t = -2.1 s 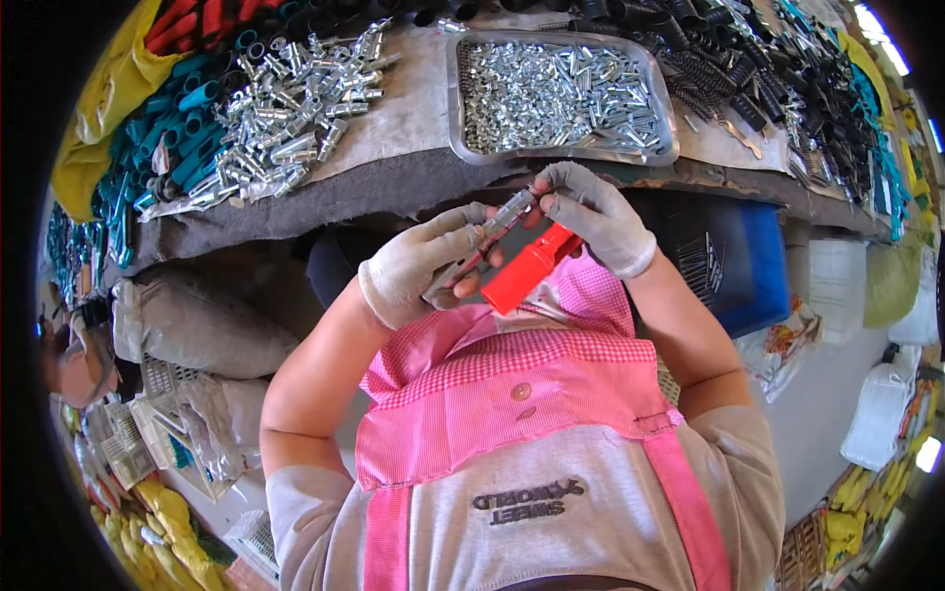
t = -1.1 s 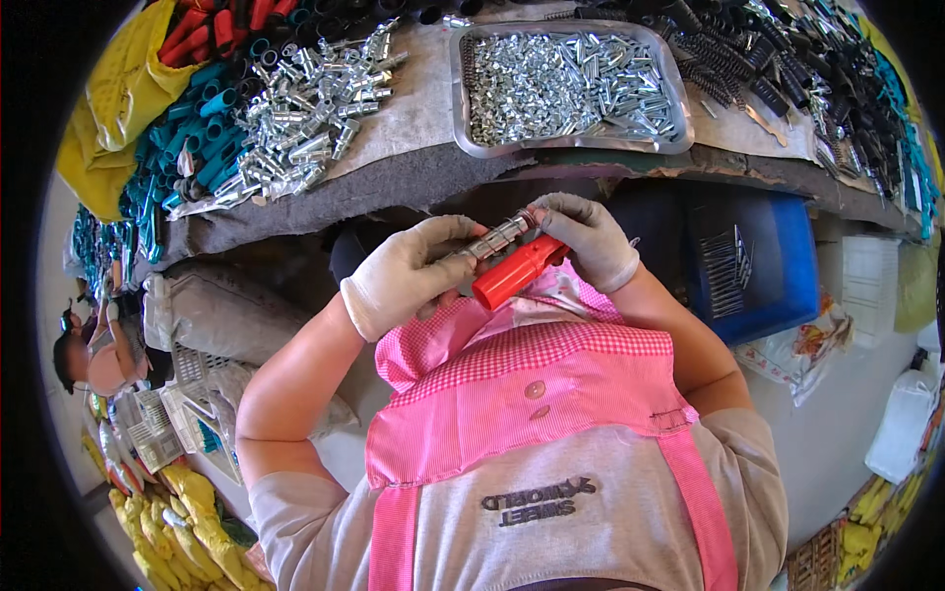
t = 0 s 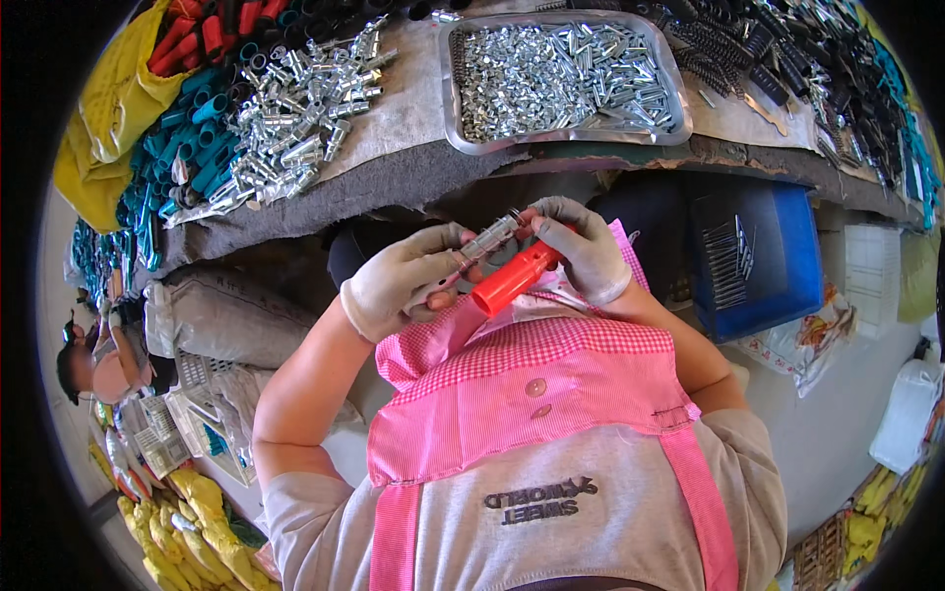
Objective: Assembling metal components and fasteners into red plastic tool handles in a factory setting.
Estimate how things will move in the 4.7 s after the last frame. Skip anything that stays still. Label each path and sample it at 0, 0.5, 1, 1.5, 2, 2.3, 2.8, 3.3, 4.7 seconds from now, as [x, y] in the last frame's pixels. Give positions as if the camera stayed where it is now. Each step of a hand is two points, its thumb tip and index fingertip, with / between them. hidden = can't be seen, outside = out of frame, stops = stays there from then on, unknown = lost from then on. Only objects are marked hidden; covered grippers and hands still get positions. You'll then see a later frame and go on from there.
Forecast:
red plastic handle tube: [517, 276] [518, 279] [521, 281] [533, 276] [537, 275] [538, 272] [542, 272] [521, 296] [624, 209]
long metal tube mechanism: [470, 256] [474, 262] [482, 266] [484, 267] [488, 262] [491, 260] [485, 257] [463, 264] [480, 261]
left hand: [457, 259]/[476, 241] [463, 265]/[481, 250] [468, 278]/[486, 261] [470, 274]/[488, 262] [478, 268]/[490, 253] [479, 269]/[491, 254] [469, 261]/[483, 248] [450, 275]/[462, 252] [466, 267]/[478, 270]
right hand: [536, 225]/[523, 217] [535, 227]/[521, 218] [533, 238]/[528, 234] [540, 237]/[532, 229] [541, 230]/[531, 224] [540, 237]/[536, 228] [537, 240]/[532, 229] [514, 239]/[500, 238] [665, 143]/[646, 155]

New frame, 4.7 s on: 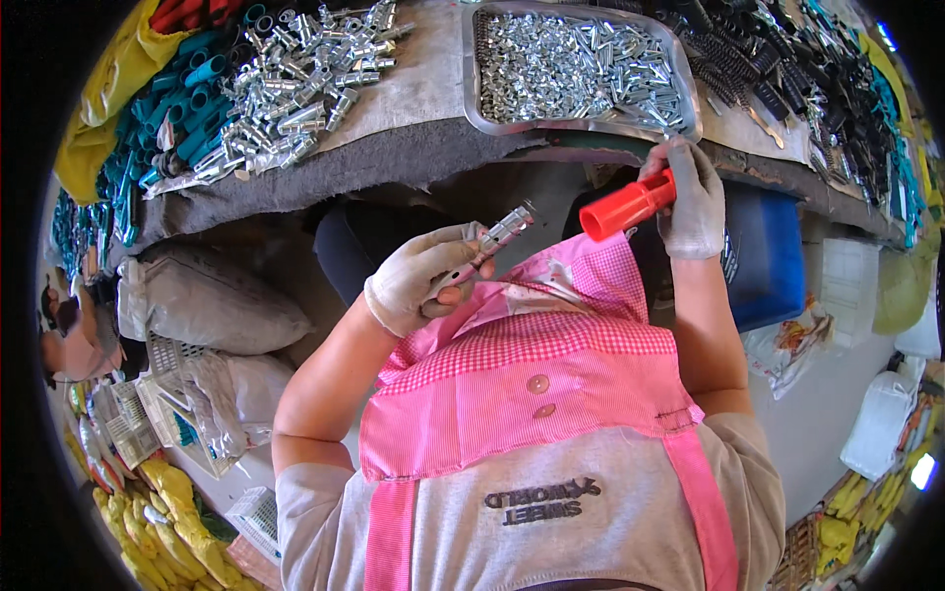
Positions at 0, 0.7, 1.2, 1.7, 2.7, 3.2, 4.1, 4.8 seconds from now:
red plastic handle tube: [631, 204] [534, 259] [540, 251] [511, 274] [510, 200] [511, 207] [514, 211] [522, 209]
long metal tube mechanism: [487, 245] [475, 289] [479, 282] [458, 308] hidden hidden hidden hidden
small flat metal lever: hidden hidden hidden hidden [581, 122] [559, 151] [525, 199] [531, 201]
left hand: [473, 251]/[484, 255] [488, 247]/[506, 263] [491, 254]/[503, 249] [503, 236]/[529, 262] [484, 200]/[505, 207] [499, 213]/[511, 216] stops
right hand: [676, 144]/[656, 154] [578, 210]/[560, 219] [569, 217]/[551, 224] [543, 220]/[529, 228] [598, 128]/[596, 118] [536, 223]/[526, 207] [539, 222]/[536, 214] [540, 223]/[547, 218]

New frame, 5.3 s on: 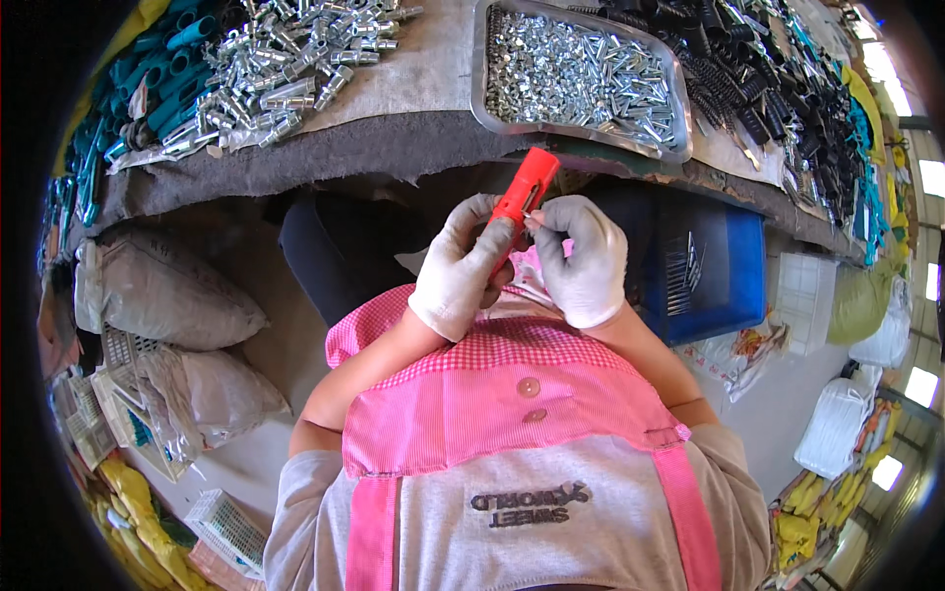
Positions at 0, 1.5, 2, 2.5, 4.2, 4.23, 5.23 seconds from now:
red plastic handle tube: [520, 199] [533, 359] [535, 364] [515, 341] [482, 269] [482, 268] [375, 156]
small flat metal lever: [532, 198] [536, 352] [543, 355] hidden [489, 264] [488, 262] [378, 140]
left hand: [506, 225]/[511, 212] [495, 391]/[501, 341] [491, 399]/[498, 344] [495, 381]/[494, 315] [452, 288]/[483, 276] [451, 286]/[481, 277] [352, 176]/[382, 176]
right hand: [538, 223]/[550, 224] [543, 341]/[528, 331] [540, 352]/[524, 341] [549, 356]/[519, 319] [491, 253]/[482, 258] [488, 251]/[481, 259] [371, 118]/[372, 97]

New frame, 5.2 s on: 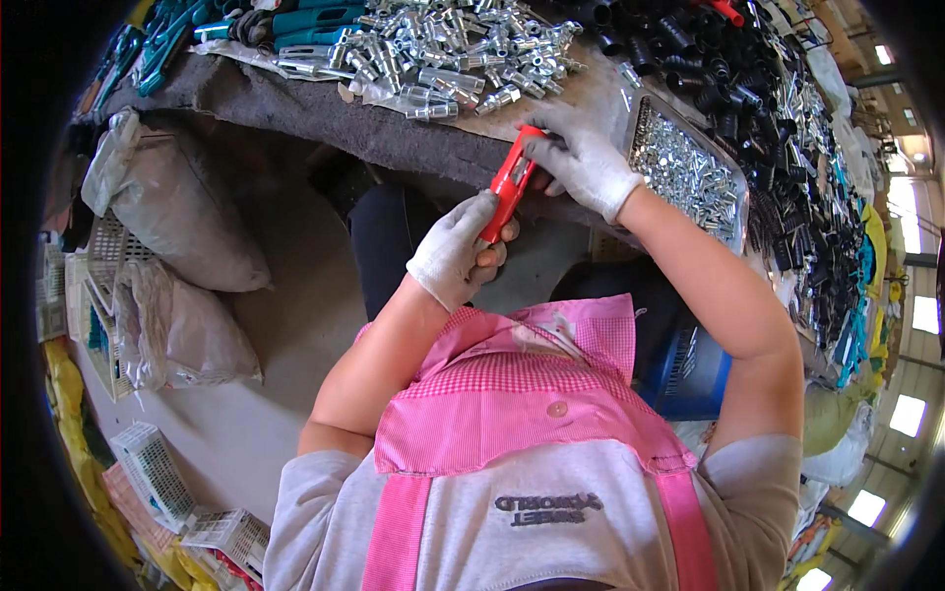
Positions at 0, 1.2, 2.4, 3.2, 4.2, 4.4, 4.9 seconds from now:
red plastic handle tube: [509, 183] [509, 186] [512, 186] [512, 187] [552, 178] [587, 169] [604, 183]
small flat metal lever: [518, 171] [518, 172] [520, 175] [518, 176] hidden hidden [613, 180]
short silver metal fitting: [499, 99] [539, 145] [531, 155] [552, 139] [553, 153] stops
left hand: [486, 193]/[507, 204] [485, 198]/[507, 206] [493, 199]/[511, 204] [488, 202]/[509, 203] [525, 197]/[535, 193] [554, 185]/[564, 181] [573, 196]/[584, 197]
right hand: [522, 149]/[523, 129] [537, 172]/[521, 129] [536, 154]/[536, 136] [532, 160]/[583, 100] [550, 180]/[576, 124] [596, 164]/[613, 120] [610, 192]/[616, 156]

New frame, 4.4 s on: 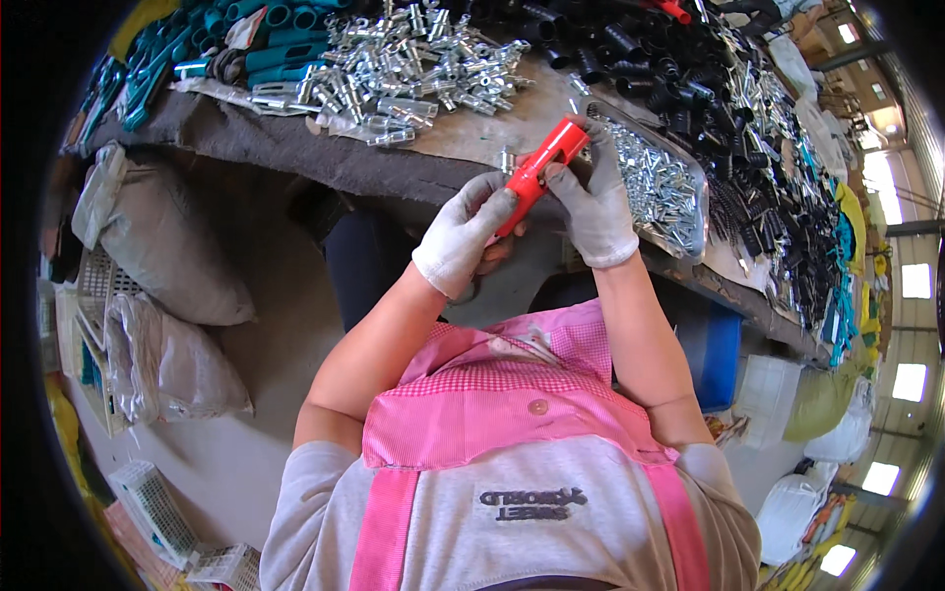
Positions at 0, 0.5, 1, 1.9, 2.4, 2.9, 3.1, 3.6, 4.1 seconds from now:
red plastic handle tube: [539, 174] [555, 185] [574, 206] [546, 205] [576, 206] [543, 216] [529, 204] [535, 206] [533, 218]
long metal tube mechanism: hidden hidden [537, 259] [528, 286] [525, 292] [522, 297] [518, 286] [520, 292] [518, 304]
small flat metal lever: hidden [564, 182] [573, 209] [572, 206] [571, 204] [561, 197] [556, 195] [545, 189] [543, 201]
left hand: [508, 192]/[519, 189] [526, 200]/[538, 201] [534, 258]/[535, 209] [533, 199]/[553, 208] [568, 221]/[565, 206] [539, 210]/[548, 216] [523, 197]/[537, 201] [519, 192]/[547, 195] [515, 202]/[545, 214]
right hand: [545, 167]/[561, 126] [561, 193]/[566, 159] [564, 227]/[583, 193] [615, 174]/[617, 169] [580, 228]/[581, 226] [623, 174]/[620, 167] stops

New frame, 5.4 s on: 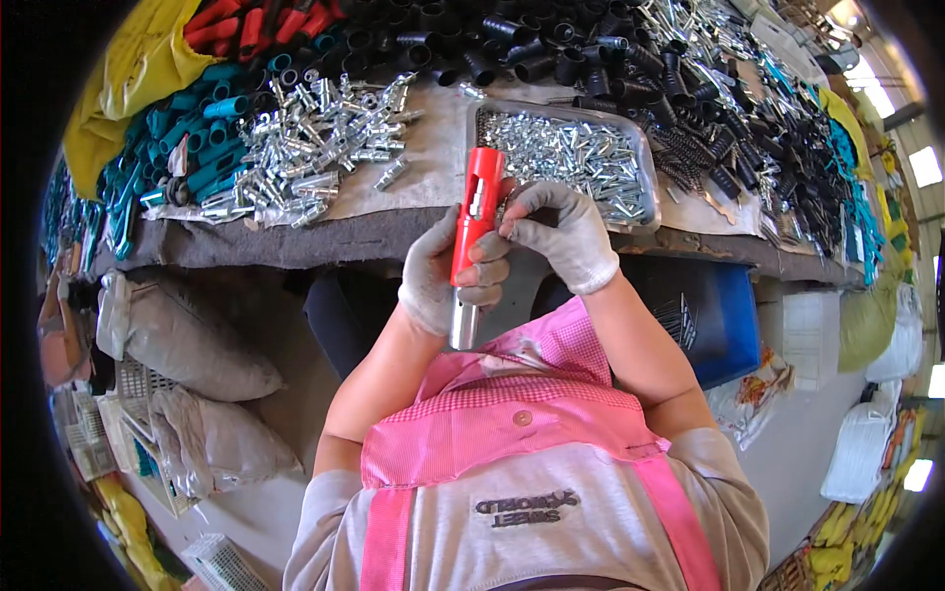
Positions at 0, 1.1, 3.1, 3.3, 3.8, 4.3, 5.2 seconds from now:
red plastic handle tube: [477, 216] [477, 215] [468, 275] [475, 272] [452, 243] [440, 236] [408, 151]
long metal tube mechanism: [464, 319] [487, 312] hidden hidden hidden hidden [389, 221]
black grip sleeve: hidden hidden [495, 256] [492, 251] [458, 228] [447, 221] [411, 141]
coil spring: hidden hidden hidden hidden hidden [498, 155] [422, 101]
left hand: [453, 205]/[513, 194] [452, 214]/[500, 216] [479, 297]/[461, 222] [495, 293]/[469, 234] [481, 260]/[463, 247] [468, 255]/[441, 216] [420, 163]/[435, 152]
right hand: [508, 226]/[517, 218] [488, 308]/[482, 272] [493, 264]/[492, 228] [505, 222]/[485, 199] [513, 137]/[494, 126] [503, 150]/[495, 142] outside

